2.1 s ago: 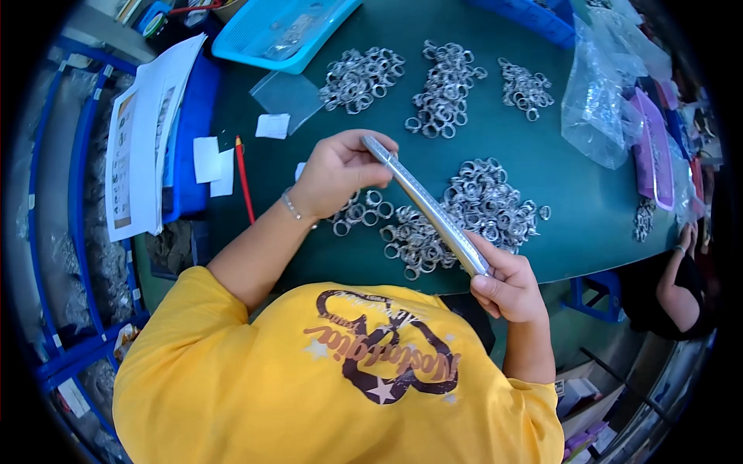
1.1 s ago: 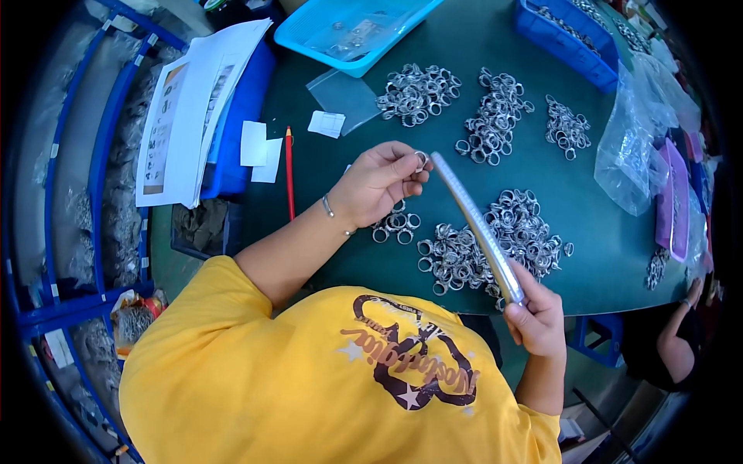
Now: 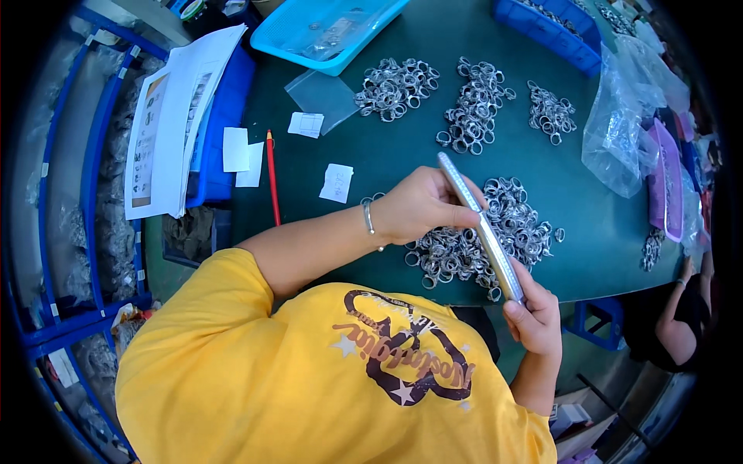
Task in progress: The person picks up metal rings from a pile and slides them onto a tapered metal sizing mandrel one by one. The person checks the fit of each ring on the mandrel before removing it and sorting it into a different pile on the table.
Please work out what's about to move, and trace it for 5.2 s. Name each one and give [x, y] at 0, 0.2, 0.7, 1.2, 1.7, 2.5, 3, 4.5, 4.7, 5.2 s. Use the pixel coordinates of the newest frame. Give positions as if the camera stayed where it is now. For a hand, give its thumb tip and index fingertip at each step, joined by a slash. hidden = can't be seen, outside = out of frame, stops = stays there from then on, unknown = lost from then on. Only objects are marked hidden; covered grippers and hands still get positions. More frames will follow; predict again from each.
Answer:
tapered metal sizing mandrel: [484, 226] [519, 239] [516, 225] [478, 223] [473, 222] [439, 217] [512, 217] [441, 232] [438, 232] [474, 225]
silver metal ring: [478, 216] [469, 127] hidden hidden hidden hidden hidden hidden hidden hidden
silver metal ring: hidden hidden hidden [396, 179] [410, 161] [431, 203] [446, 133] hidden hidden hidden
silver metal ring: hidden hidden hidden hidden hidden hidden hidden [428, 212] [424, 214] [367, 97]
left hand: [478, 221]/[484, 206] [468, 143]/[474, 129] [398, 197]/[398, 188] [396, 183]/[406, 175] [406, 171]/[402, 168] [425, 213]/[436, 193] [441, 139]/[448, 125] [420, 222]/[428, 178] [420, 231]/[436, 195] [368, 108]/[368, 86]
right hand: [505, 306]/[508, 262] [538, 318]/[529, 277] [526, 301]/[527, 263] [499, 296]/[500, 256] [494, 297]/[497, 255] [471, 296]/[475, 247] [517, 292]/[521, 255] [474, 304]/[477, 258] [473, 301]/[475, 256] [494, 294]/[499, 255]

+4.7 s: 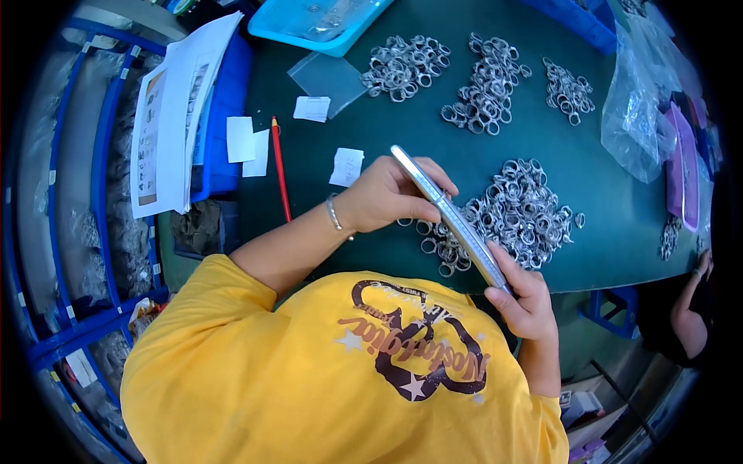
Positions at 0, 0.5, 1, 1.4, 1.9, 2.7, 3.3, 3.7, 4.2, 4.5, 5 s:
tapered metal sizing mandrel: [455, 218] [492, 210] [487, 203] [485, 206] [463, 216] [489, 204] [494, 200] [495, 202] [475, 213] [445, 204] [505, 210]
silver metal ring: [440, 200] [376, 78] hidden hidden hidden hidden hidden hidden hidden hidden hidden
silver metal ring: hidden [381, 191] [387, 189] [393, 183] [410, 148] [383, 83] hidden hidden hidden hidden hidden
silver metal ring: hidden hidden hidden [400, 205] [400, 205] [400, 205] [407, 203] [411, 179] [419, 144] [435, 187] [429, 100]
left hand: [437, 218]/[452, 180] [378, 89]/[376, 66] [388, 197]/[392, 186] [387, 175]/[385, 165] [401, 155]/[411, 136] [394, 92]/[387, 64] [399, 205]/[398, 194] [405, 176]/[406, 171] [405, 145]/[421, 132] [432, 206]/[440, 179] [434, 112]/[431, 93]
right hand: [491, 291]/[494, 244] [513, 284]/[518, 242] [510, 280]/[514, 237] [508, 283]/[512, 240] [494, 290]/[501, 244] [508, 283]/[514, 240] [513, 277]/[520, 234] [510, 279]/[517, 236] [503, 290]/[509, 242] [485, 280]/[487, 230] [521, 291]/[524, 248]

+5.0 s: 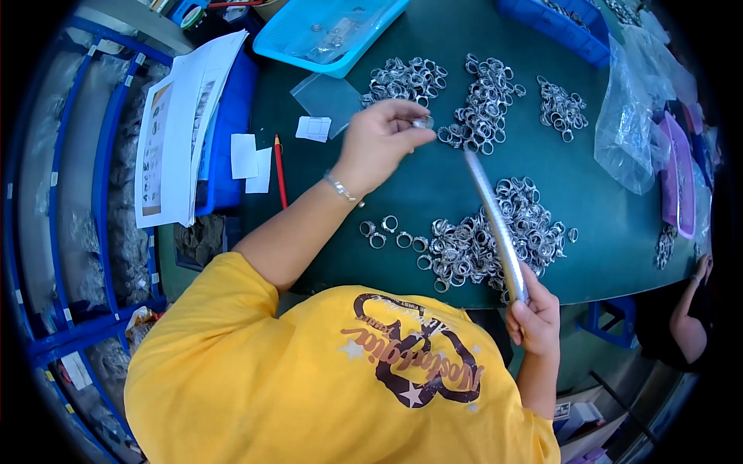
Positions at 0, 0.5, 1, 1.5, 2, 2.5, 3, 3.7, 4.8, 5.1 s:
tapered metal sizing mandrel: [498, 226] [527, 220] [470, 241] [437, 256] [513, 266] [535, 276] [486, 270] [459, 268] [527, 244] [495, 234]
silver metal ring: [390, 223] [390, 223] [411, 180] [421, 252] [464, 147] hidden hidden hidden hidden hidden
silver metal ring: [403, 240] [403, 240] [403, 240] [403, 240] [403, 240] [403, 240] [417, 214] [446, 267] hidden hidden
silver metal ring: [367, 229] [367, 229] [367, 229] [367, 229] [367, 229] [367, 229] [367, 229] [367, 229] [409, 214] [423, 208]
left hand: [429, 132]/[427, 114] [403, 220]/[403, 205] [402, 183]/[419, 163] [418, 267]/[430, 243] [462, 161]/[466, 138] [435, 207]/[435, 193] [412, 200]/[427, 190] [440, 278]/[454, 254] [384, 240]/[381, 219] [421, 223]/[422, 216]
right hand: [514, 304]/[517, 262] [528, 293]/[535, 257] [493, 318]/[499, 275] [472, 326]/[475, 281] [515, 343]/[526, 300] [523, 346]/[538, 308] [495, 343]/[507, 303] [488, 339]/[493, 297] [526, 318]/[538, 279] [509, 313]/[518, 269]

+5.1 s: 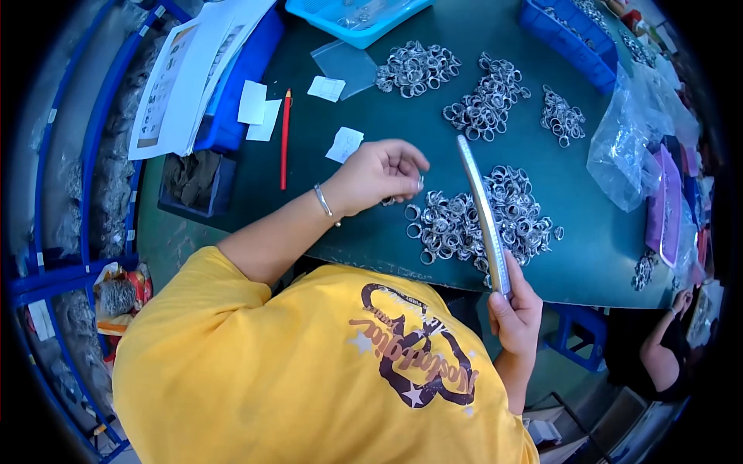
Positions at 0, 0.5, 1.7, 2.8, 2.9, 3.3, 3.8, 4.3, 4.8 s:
tapered metal sizing mandrel: [486, 216] [445, 215] [486, 203] [459, 214] [481, 222] [511, 224] [494, 217] [479, 223] [456, 219]
silver metal ring: [419, 182] [440, 199] hidden hidden hidden hidden hidden hidden hidden
silver metal ring: [388, 201] hidden [395, 182] [423, 135] [398, 73] [411, 65] hidden hidden hidden
silver metal ring: hidden hidden hidden hidden hidden hidden [423, 193] [425, 149] [449, 195]
left hand: [417, 193]/[419, 185] [429, 211]/[442, 196] [398, 196]/[406, 187] [422, 148]/[429, 134] [406, 85]/[400, 64] [419, 61]/[417, 50] [424, 191]/[425, 183] [417, 146]/[432, 138] [440, 190]/[450, 177]
right hand: [493, 296]/[505, 255] [467, 293]/[477, 247] [495, 282]/[501, 241] [475, 294]/[485, 248] [492, 298]/[499, 257] [506, 297]/[519, 260] [495, 293]/[508, 255] [486, 296]/[498, 259] [470, 294]/[481, 252]

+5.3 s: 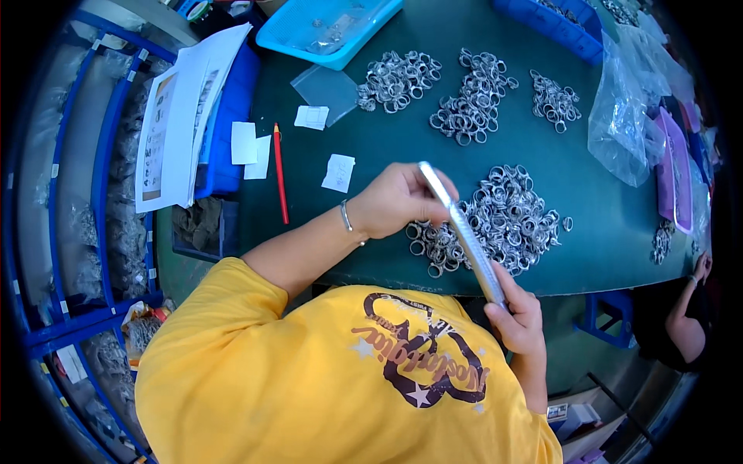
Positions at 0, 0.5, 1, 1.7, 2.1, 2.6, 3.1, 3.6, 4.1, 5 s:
tapered metal sizing mandrel: [466, 234] [512, 224] [507, 220] [451, 224] [448, 230] [455, 225] [568, 171] [589, 179] [463, 220] [508, 219]
silver metal ring: [450, 206] [392, 77] hidden hidden hidden hidden hidden hidden hidden hidden
silver metal ring: hidden [422, 214] [421, 219] [447, 221] [447, 227] hidden hidden hidden hidden hidden
silver metal ring: hidden hidden hidden hidden hidden hidden [402, 236] [418, 176] [410, 158] [431, 108]
left hand: [447, 219]/[454, 199] [401, 81]/[399, 73] [420, 223]/[413, 213] [437, 232]/[448, 189] [443, 243]/[455, 217] [444, 228]/[454, 211] [398, 247]/[406, 232] [407, 173]/[422, 168] [398, 158]/[411, 147] [434, 114]/[436, 102]
right hand: [488, 308]/[495, 265] [515, 299]/[526, 260] [512, 295]/[523, 255] [479, 300]/[483, 253] [479, 300]/[484, 253] [478, 299]/[482, 253] [575, 211]/[570, 185] [594, 222]/[588, 193] [498, 295]/[496, 253] [521, 292]/[523, 254]

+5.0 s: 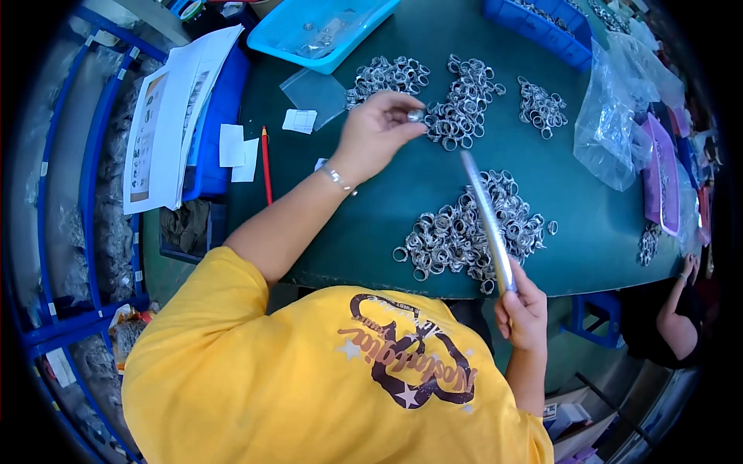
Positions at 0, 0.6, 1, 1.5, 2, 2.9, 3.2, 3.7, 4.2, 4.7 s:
tapered metal sizing mandrel: [491, 223] [518, 208] [480, 224] [462, 231] [450, 233] [501, 225] [515, 222] [477, 234] [458, 232] [481, 233]
silver metal ring: hidden [448, 207] [428, 166] [418, 158] [444, 221] hidden hidden hidden hidden hidden
silver metal ring: hidden hidden hidden hidden hidden [470, 196] [448, 179] [441, 165] [448, 213] [347, 113]
left hand: [418, 121]/[420, 108] [445, 212]/[443, 204] [421, 165]/[432, 157] [409, 152]/[424, 147] [440, 240]/[453, 219] [471, 206]/[471, 187] [455, 188]/[459, 180] [429, 162]/[443, 153] [443, 227]/[453, 202] [346, 121]/[345, 100]
right hand: [505, 293]/[506, 257] [523, 276]/[526, 245] [497, 294]/[503, 258] [486, 302]/[490, 264] [478, 304]/[482, 263] unknown

